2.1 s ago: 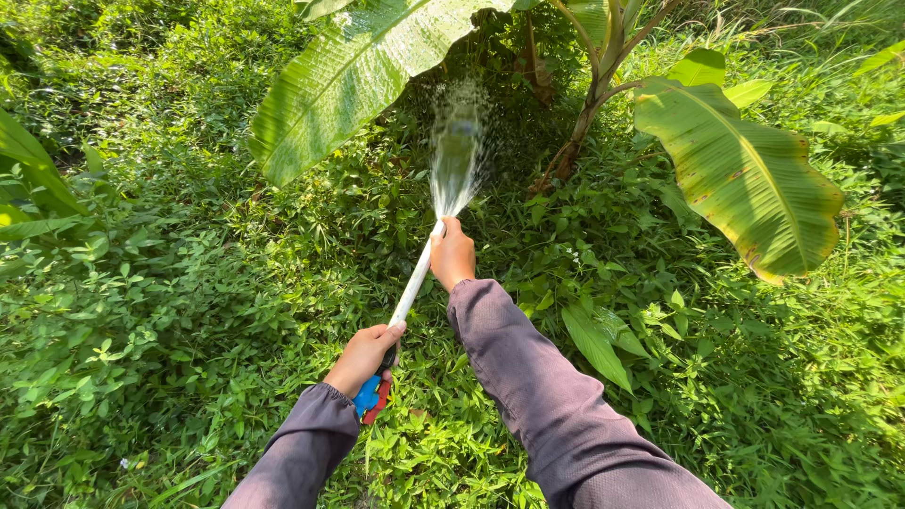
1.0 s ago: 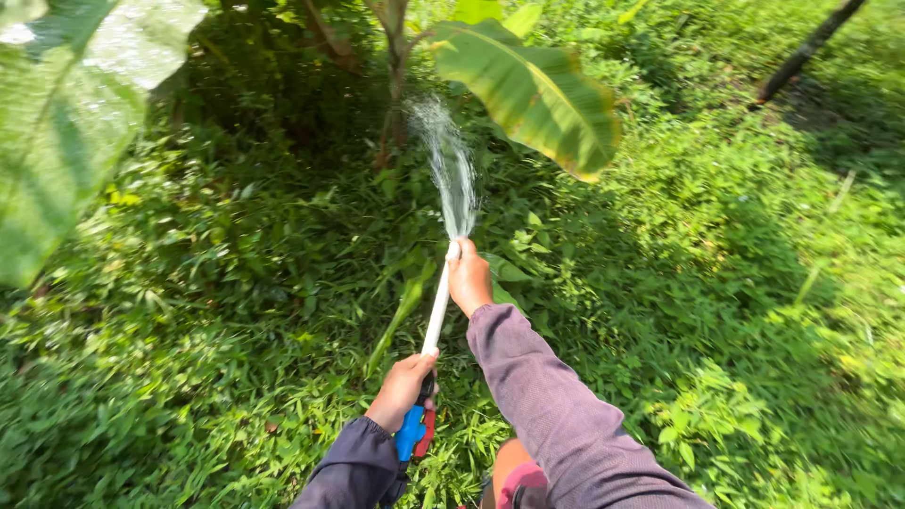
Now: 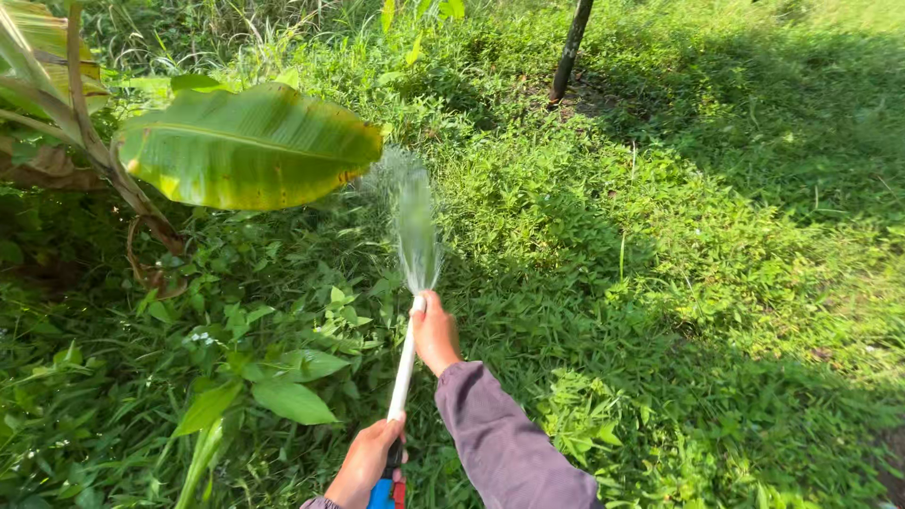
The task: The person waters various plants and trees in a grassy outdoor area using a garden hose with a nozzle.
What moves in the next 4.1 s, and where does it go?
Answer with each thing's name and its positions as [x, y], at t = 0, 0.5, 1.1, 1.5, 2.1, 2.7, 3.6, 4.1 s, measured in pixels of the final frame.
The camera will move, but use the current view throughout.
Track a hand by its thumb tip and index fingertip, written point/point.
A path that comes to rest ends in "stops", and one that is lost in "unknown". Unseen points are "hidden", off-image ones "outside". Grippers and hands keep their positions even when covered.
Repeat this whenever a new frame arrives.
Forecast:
garden hose with white pipe nozzle and blue valve: [399, 396] [563, 276] [663, 182] [717, 155] [840, 139] outside outside outside
left hand: [399, 417]/[401, 442] [568, 284]/[565, 308] [667, 188]/[662, 206] [719, 160]/[714, 174] [840, 144]/[833, 156] outside outside outside
right hand: [416, 308]/[420, 293] [583, 201]/[590, 189] [689, 131]/[696, 121] [753, 110]/[759, 103] [874, 100]/[880, 94] outside outside outside

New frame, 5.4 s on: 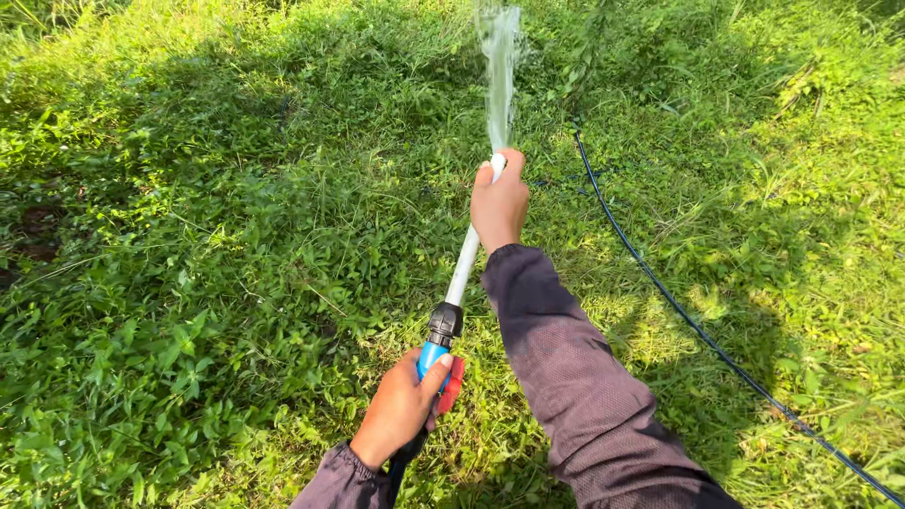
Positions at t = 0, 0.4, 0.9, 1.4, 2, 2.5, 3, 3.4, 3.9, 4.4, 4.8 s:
garden hose with white pipe nozzle and blue valve: [457, 288] [470, 287] [445, 301] [473, 347] [491, 364] [500, 360] [501, 353] stops
left hand: [447, 360]/[452, 370] [465, 342]/[458, 352] [445, 349]/[437, 362] [473, 401]/[463, 404] [495, 422]/[482, 424] [504, 415]/[487, 419] [507, 405]/[491, 409] [507, 397]/[489, 399] [501, 394]/[484, 385] [500, 403]/[489, 400] [502, 402]/[488, 400]
right hand: [487, 167]/[503, 155] [509, 154]/[519, 151] [484, 168]/[493, 167] [518, 207]/[526, 205] [534, 225]/[538, 224] [545, 222]/[551, 220] [547, 211]/[552, 211] [548, 206]/[553, 204] stops

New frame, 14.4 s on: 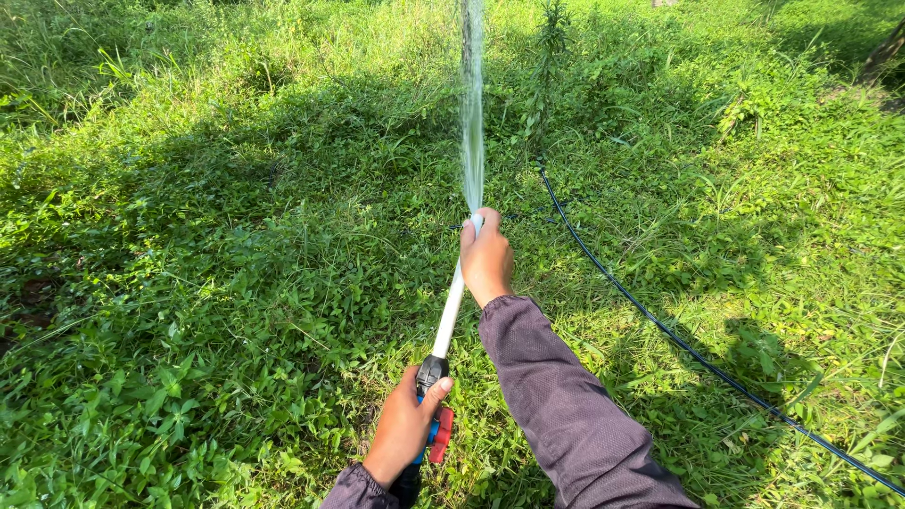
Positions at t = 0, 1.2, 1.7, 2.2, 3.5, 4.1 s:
garden hose with white pipe nozzle and blue valve: [443, 341] [443, 340] [444, 341] [440, 344] [418, 300] [427, 254]
left hand: [448, 382]/[437, 378] [450, 380]/[438, 379] [448, 381]/[437, 379] [446, 384]/[433, 383] [432, 345]/[404, 331] [434, 300]/[413, 292]
right hand: [470, 222]/[482, 215] [470, 221]/[479, 216] [470, 222]/[480, 217] [466, 226]/[477, 220] [435, 147]/[450, 137] [444, 102]/[462, 93]

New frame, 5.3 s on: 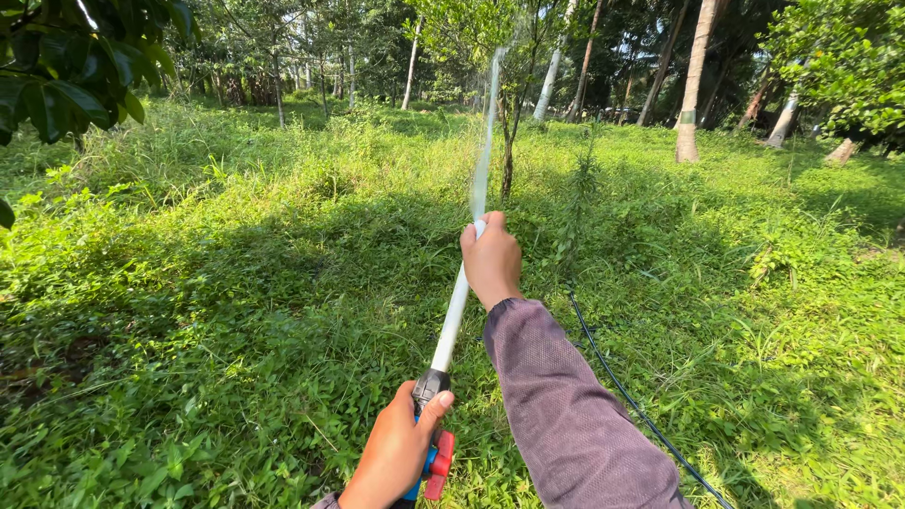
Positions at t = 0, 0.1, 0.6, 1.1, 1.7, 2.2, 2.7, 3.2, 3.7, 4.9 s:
garden hose with white pipe nozzle and blue valve: [444, 351] [442, 352] [446, 360] [462, 418] [461, 455] [466, 452] [464, 450] [474, 421] [464, 443] [467, 447]
left hand: [444, 396]/[433, 404] [445, 394]/[431, 397] [450, 402]/[435, 406] [466, 458]/[452, 464] [463, 494]/[451, 503] [469, 491]/[454, 499] [468, 489]/[454, 496] [479, 456]/[465, 464] [469, 480]/[455, 488] [471, 485]/[457, 494]
right hand: [470, 227]/[485, 223] [468, 226]/[482, 223] [474, 234]/[488, 231] [491, 306]/[504, 303] [490, 348]/[502, 347] [498, 346]/[507, 346] [496, 340]/[507, 341] [505, 314]/[516, 315] [494, 334]/[505, 336] [500, 335]/[509, 337]

